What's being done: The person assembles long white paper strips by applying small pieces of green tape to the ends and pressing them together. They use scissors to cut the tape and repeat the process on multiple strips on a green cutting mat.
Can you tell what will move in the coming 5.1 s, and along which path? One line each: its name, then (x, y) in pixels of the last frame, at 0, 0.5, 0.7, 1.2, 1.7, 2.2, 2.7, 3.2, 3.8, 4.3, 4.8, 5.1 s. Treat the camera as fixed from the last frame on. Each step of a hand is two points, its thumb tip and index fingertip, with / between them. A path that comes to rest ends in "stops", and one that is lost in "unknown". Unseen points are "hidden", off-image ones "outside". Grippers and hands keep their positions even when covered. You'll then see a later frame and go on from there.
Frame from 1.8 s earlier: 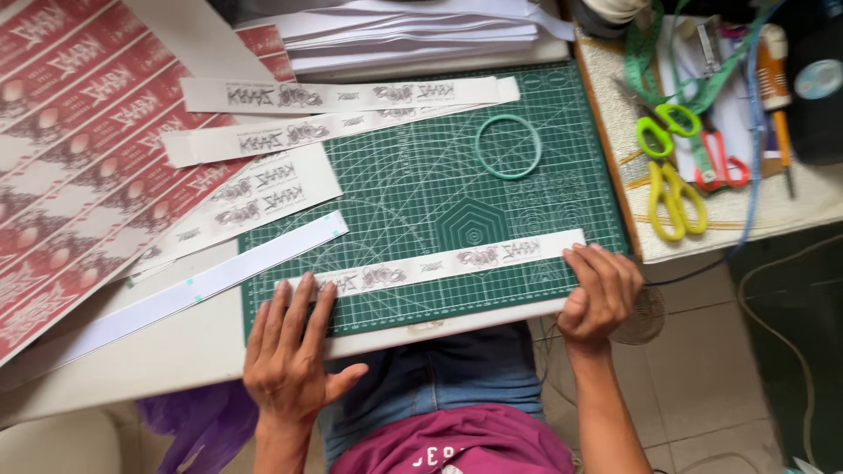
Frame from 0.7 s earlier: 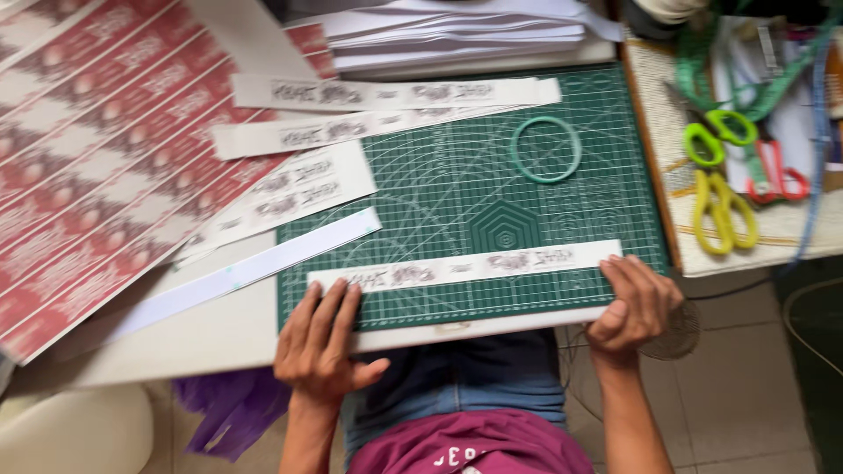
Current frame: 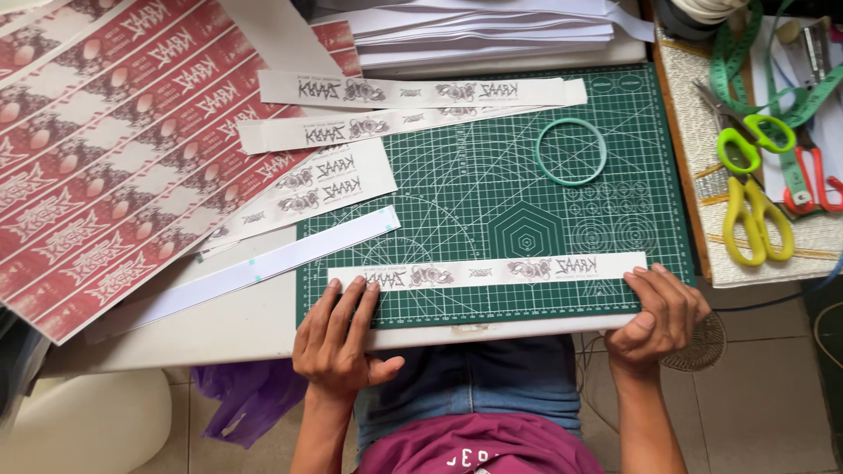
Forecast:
green tape roll: (570, 151) (570, 151) (570, 151) (570, 151) (570, 151) (570, 151) (570, 151) (569, 149) (477, 317) (445, 373) (455, 383) (457, 379)
left hand: (404, 353)/(373, 283) (404, 354)/(374, 284) (404, 352)/(374, 284) (403, 353)/(371, 286) (409, 349)/(373, 282) (408, 350)/(373, 282) (403, 349)/(371, 282) (395, 344)/(363, 281) (510, 355)/(479, 253) (490, 438)/(459, 300) (506, 434)/(464, 319) (505, 426)/(474, 324)
right hand: (645, 308)/(627, 275) (645, 311)/(625, 272) (644, 309)/(624, 272) (645, 311)/(629, 272) (645, 307)/(628, 276) (644, 305)/(628, 269) (675, 299)/(651, 265) (579, 184)/(579, 163) (514, 375)/(507, 365) (487, 399)/(490, 360) (488, 363)/(482, 345) (492, 357)/(493, 346)

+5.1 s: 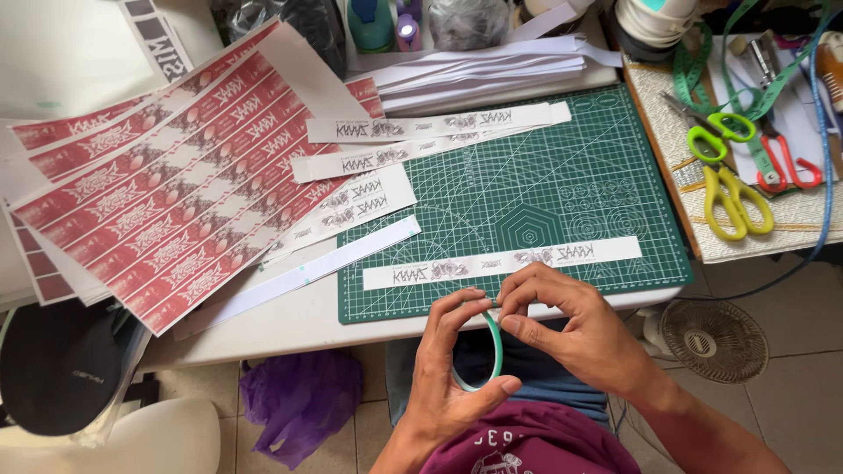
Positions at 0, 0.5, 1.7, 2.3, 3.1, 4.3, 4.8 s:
green tape roll: (476, 350) (487, 366) (497, 389) (458, 376) (483, 392) (484, 385) (485, 366)
small scissors with lime green handles: (707, 126) (707, 126) (707, 126) (750, 127) (572, 353) (574, 342) (529, 314)
left hand: (520, 386)/(487, 303) (515, 403)/(486, 319) (525, 418)/(503, 338) (475, 393)/(460, 308) (507, 434)/(500, 328) (511, 425)/(490, 308) (524, 406)/(483, 308)
right hand: (504, 328)/(504, 320) (501, 331)/(498, 324) (660, 184)/(657, 178) (679, 145)/(680, 98) (599, 405)/(542, 350) (586, 389)/(539, 346) (511, 348)/(509, 317)

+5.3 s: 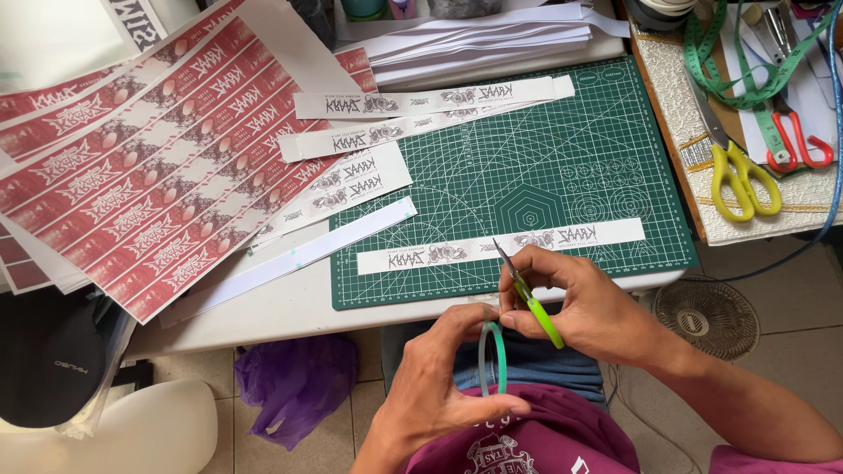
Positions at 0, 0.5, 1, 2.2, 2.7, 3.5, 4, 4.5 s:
green tape roll: (491, 359) (491, 376) (476, 375) (484, 384) (476, 350) (490, 355) (492, 379) (486, 385)
small scissors with lime green handles: (527, 292) (524, 292) (571, 315) (559, 348) (551, 311) (516, 299) (517, 296) (533, 298)
left hand: (527, 409)/(491, 310) (522, 407)/(498, 317) (497, 415)/(478, 312) (503, 429)/(489, 325) (513, 397)/(453, 281) (525, 410)/(477, 298) (520, 411)/(484, 304) (510, 421)/(460, 302)
right hand: (503, 327)/(502, 297) (502, 322)/(497, 290) (561, 364)/(527, 305) (568, 396)/(522, 345) (526, 347)/(509, 302) (497, 327)/(481, 259) (501, 328)/(477, 246) (517, 341)/(495, 279)

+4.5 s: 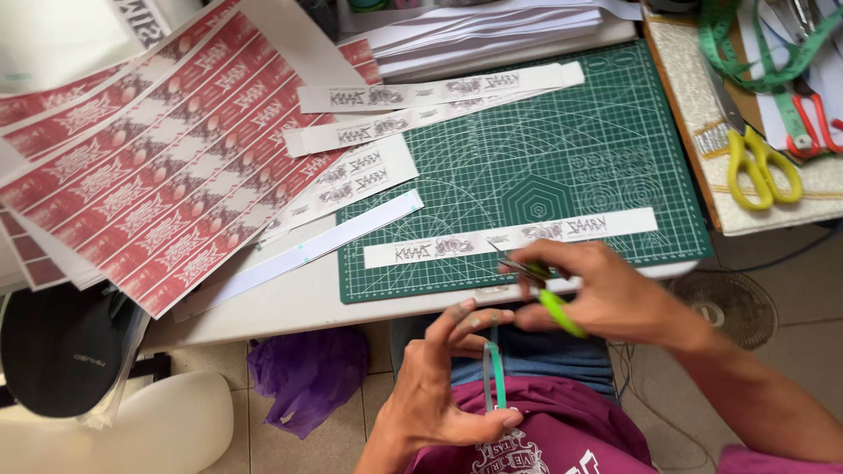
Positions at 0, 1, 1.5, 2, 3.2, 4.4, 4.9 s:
green tape roll: (494, 378) (488, 380) (488, 380) (486, 375) (498, 354) (477, 367) (485, 372)
small scissors with lime green handles: (541, 290) (557, 341) (556, 339) (557, 336) (525, 294) (565, 333) (553, 340)
left hand: (518, 413)/(467, 295) (513, 414)/(464, 293) (514, 414)/(465, 293) (512, 406)/(455, 289) (531, 403)/(472, 299) (501, 402)/(437, 288) (510, 410)/(447, 293)
right hand: (525, 334)/(503, 271) (571, 397)/(530, 348) (569, 394)/(528, 346) (568, 388)/(525, 339) (502, 321)/(487, 232) (570, 387)/(529, 336) (567, 399)/(525, 343)

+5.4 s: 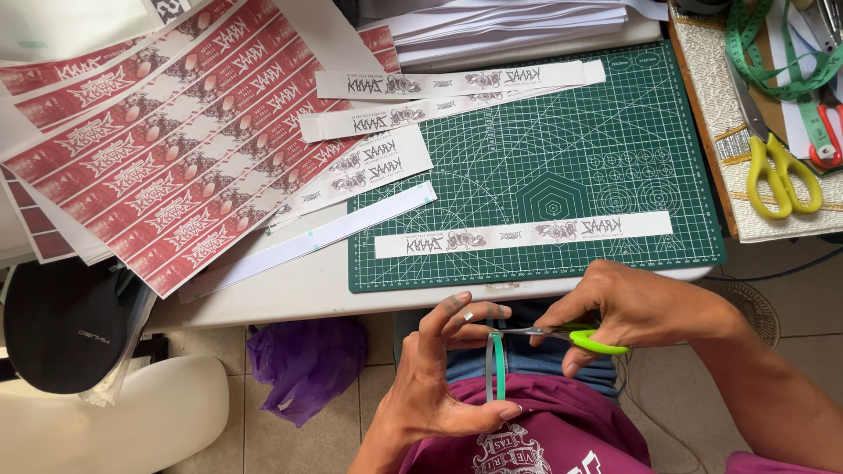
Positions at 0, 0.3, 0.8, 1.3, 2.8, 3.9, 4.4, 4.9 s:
green tape roll: (495, 369) (488, 356) (490, 325) (512, 301) (567, 149) stops
small scissors with lime green handles: (566, 334) (598, 289) (647, 131) stops
long plain white strip: hidden hidden hidden hidden hidden (511, 2) outside (631, 223)
left hand: (518, 407)/(464, 290) (514, 391)/(450, 277) (530, 361)/(449, 261) (546, 328)/(517, 253) (581, 123)/(571, 34) (453, 227)/(427, 189) (430, 180)/(380, 144) (519, 270)/(476, 168)
right hand: (569, 385)/(530, 334) (584, 306)/(569, 278) (649, 141)/(660, 121) (544, 247)/(554, 235) (694, 171)/(690, 151) outside outside (732, 206)/(726, 195)

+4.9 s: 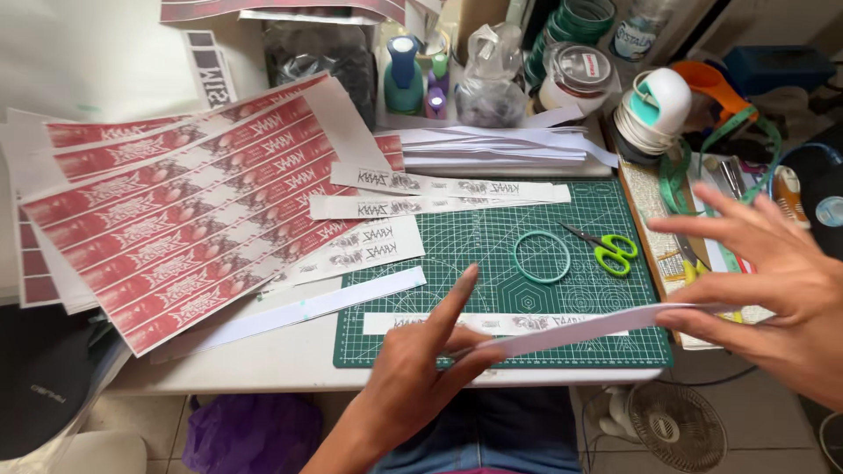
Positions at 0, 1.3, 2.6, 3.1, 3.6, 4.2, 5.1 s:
long plain white strip: (593, 328) (508, 359) (10, 377) (55, 353) (75, 353) stops
long plain white strip: hidden hidden hidden hidden hidden (503, 130) (526, 320)
left hand: (499, 361)/(470, 269) (375, 355)/(328, 322) outside outside (78, 335)/(23, 327) (369, 333)/(337, 293) (417, 339)/(376, 260)
right hand: (670, 322)/(665, 312) (625, 359)/(639, 363) (134, 367)/(139, 348) (475, 302)/(469, 282) (547, 146)/(550, 122) (553, 107)/(568, 111) (625, 314)/(634, 295)

